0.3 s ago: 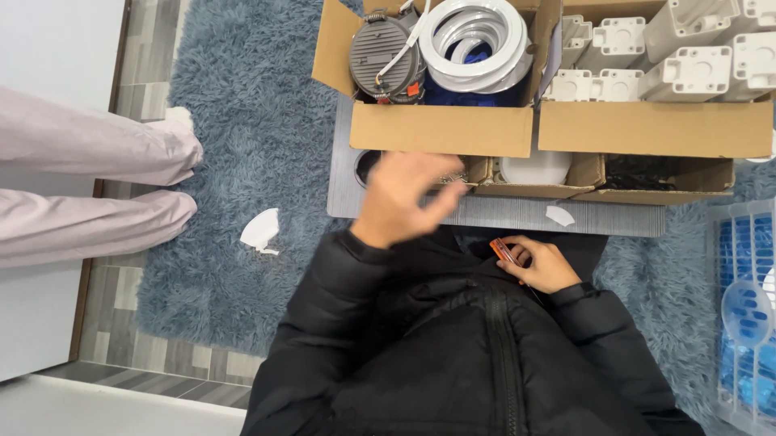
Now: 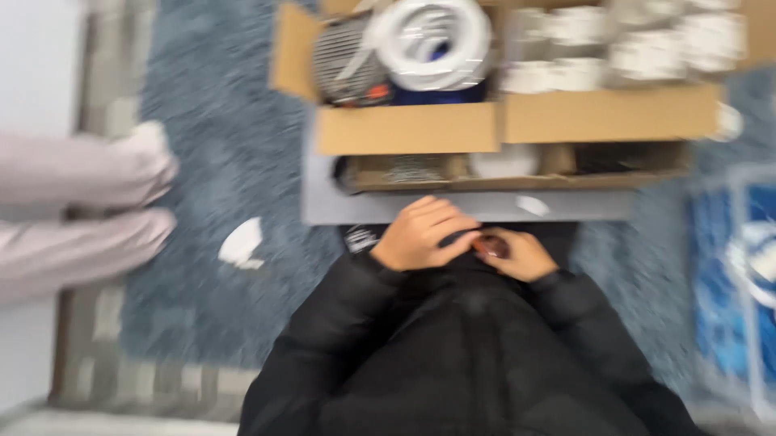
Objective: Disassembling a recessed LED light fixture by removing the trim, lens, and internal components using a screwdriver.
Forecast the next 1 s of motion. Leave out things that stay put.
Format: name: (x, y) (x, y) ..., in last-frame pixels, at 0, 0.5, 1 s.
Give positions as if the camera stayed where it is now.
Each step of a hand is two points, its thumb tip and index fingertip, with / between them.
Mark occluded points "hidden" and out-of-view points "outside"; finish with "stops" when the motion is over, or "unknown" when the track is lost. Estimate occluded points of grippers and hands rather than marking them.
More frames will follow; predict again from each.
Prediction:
left hand: (476, 233)/(478, 227) (469, 223)/(472, 221) (452, 272)/(445, 258)

